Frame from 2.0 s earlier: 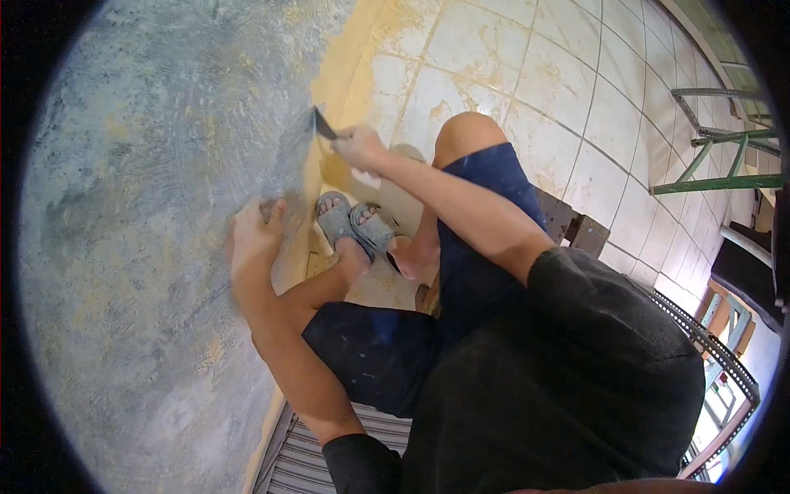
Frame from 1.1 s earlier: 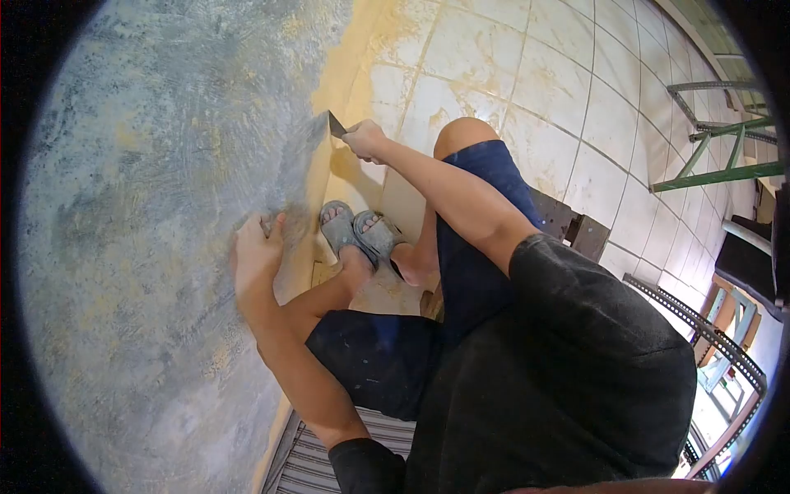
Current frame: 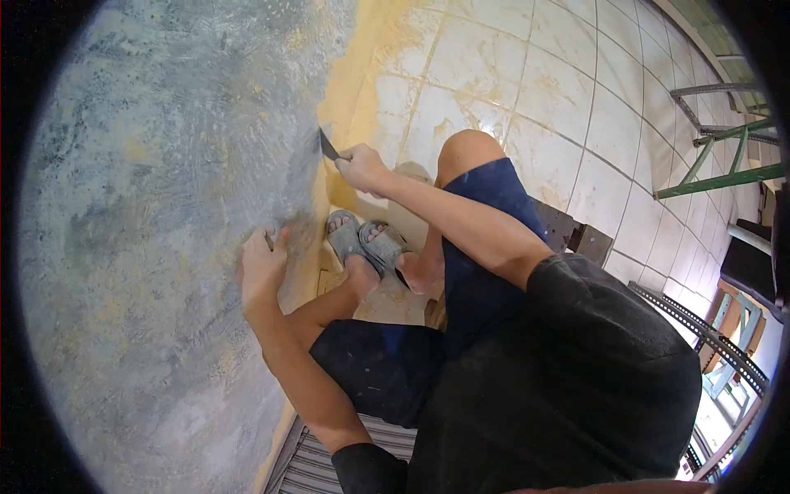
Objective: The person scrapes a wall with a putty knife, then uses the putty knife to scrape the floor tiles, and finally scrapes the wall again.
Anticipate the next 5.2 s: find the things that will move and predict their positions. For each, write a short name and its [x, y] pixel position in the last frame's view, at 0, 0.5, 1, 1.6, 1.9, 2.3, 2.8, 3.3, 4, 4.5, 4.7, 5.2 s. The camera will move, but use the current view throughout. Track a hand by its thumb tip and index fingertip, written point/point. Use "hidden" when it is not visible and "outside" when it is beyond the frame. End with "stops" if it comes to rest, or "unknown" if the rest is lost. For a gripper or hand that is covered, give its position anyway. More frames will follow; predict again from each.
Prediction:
metal putty knife: [333, 153] [337, 148] [337, 146] [339, 143] [338, 142] [339, 139] [340, 138] [332, 146] [341, 134] [334, 143] [336, 134] [342, 128]
right hand: [341, 161]/[341, 169] [343, 158]/[343, 167] [342, 156]/[341, 160] [346, 156]/[350, 167] [344, 150]/[345, 158] [345, 151]/[348, 159] [347, 148]/[347, 154] [340, 156]/[341, 158] [348, 148]/[350, 156] [345, 150]/[343, 157] [346, 149]/[343, 154] [350, 140]/[350, 149]

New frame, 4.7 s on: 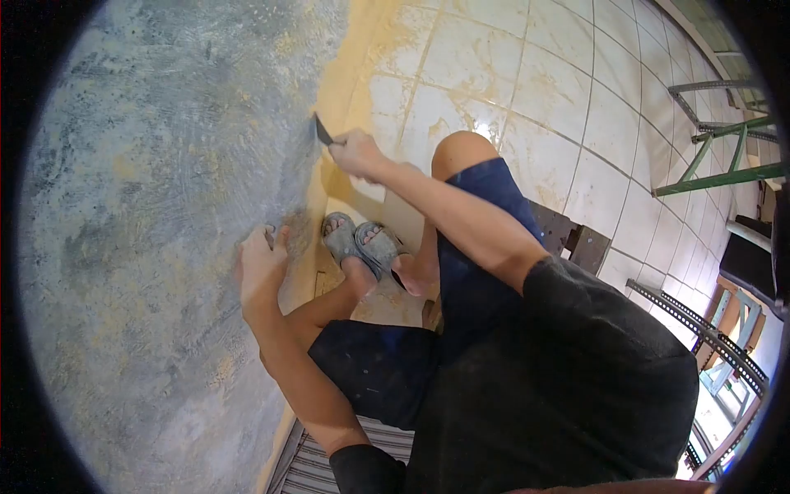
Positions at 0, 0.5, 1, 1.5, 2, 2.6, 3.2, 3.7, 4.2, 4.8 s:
metal putty knife: [328, 138] [334, 132] [333, 131] [325, 145] [325, 140] [329, 130] [337, 122] [335, 125] [330, 128] [332, 119]
right hand: [338, 153]/[336, 158] [342, 144]/[343, 153] [337, 137]/[339, 144] [336, 147]/[332, 151] [334, 151]/[334, 157] [340, 139]/[337, 143] [345, 139]/[344, 145] [340, 134]/[339, 140] [340, 132]/[342, 143] [342, 128]/[342, 138]

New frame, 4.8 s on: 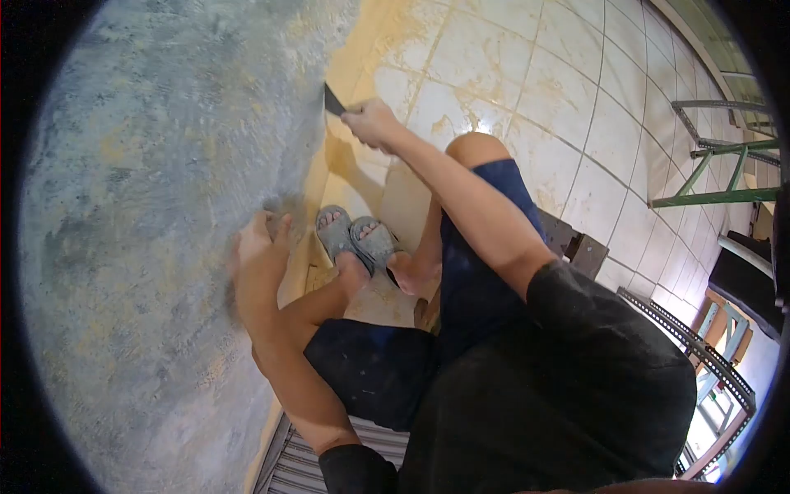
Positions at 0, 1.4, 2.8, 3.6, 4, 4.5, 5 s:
metal putty knife: [338, 109] [349, 92] [352, 85] [347, 85] [345, 87] [350, 75] [340, 86]
left hand: [288, 220]/[266, 222] [320, 151]/[298, 152] [302, 175]/[287, 177] [325, 165]/[304, 168] [326, 158]/[306, 160] [325, 161]/[305, 165] [320, 164]/[301, 164]
right hand: [348, 119]/[347, 129] [354, 105]/[350, 109] [358, 98]/[357, 104] [353, 106]/[354, 111] [351, 100]/[350, 105] [355, 92]/[354, 102] [354, 99]/[349, 104]

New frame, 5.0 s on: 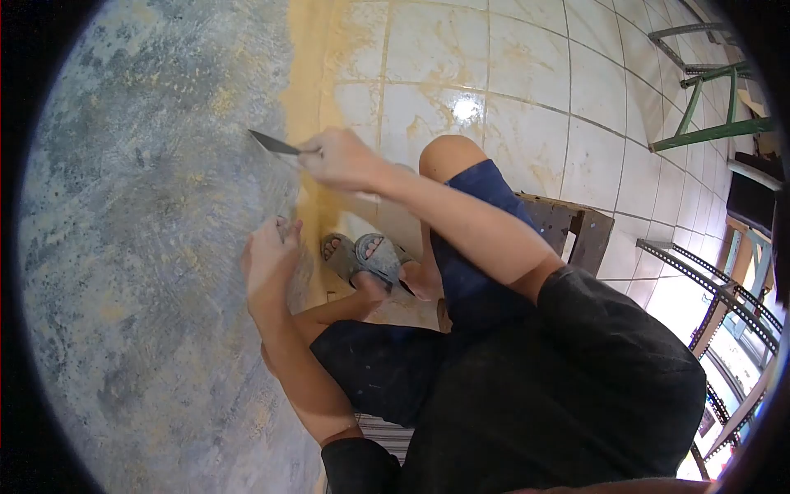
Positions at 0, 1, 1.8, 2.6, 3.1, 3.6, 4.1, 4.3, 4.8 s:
metal putty knife: [285, 148] [272, 175] [292, 175] [307, 185] [306, 172] [308, 167] [309, 183] [312, 177] [312, 173]
left hand: [295, 226]/[279, 228] [290, 240]/[274, 244] [293, 239]/[276, 243] [292, 258]/[278, 259] [310, 260]/[288, 261] [288, 270]/[270, 271] [291, 268]/[274, 271] [296, 261]/[275, 264] [297, 259]/[277, 262]
right hand: [301, 159]/[301, 161] [289, 189]/[294, 193] [306, 181]/[306, 180] [314, 192]/[315, 187] [313, 176]/[307, 168] [321, 177]/[314, 176] [323, 190]/[324, 192] [322, 185]/[323, 189] [321, 182]/[321, 188]

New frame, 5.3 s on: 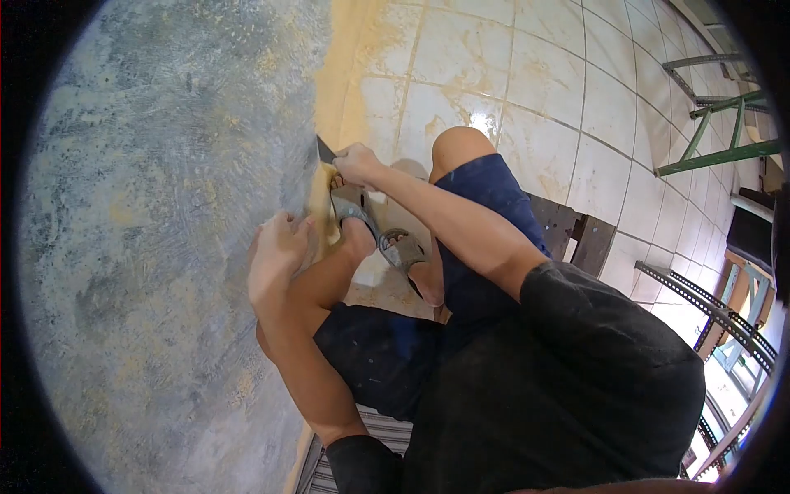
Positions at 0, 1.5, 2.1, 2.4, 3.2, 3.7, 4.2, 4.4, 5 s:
metal putty knife: [331, 156] [333, 150] [330, 153] [330, 150] [329, 150] [333, 143] [327, 152] [334, 143] [332, 138]

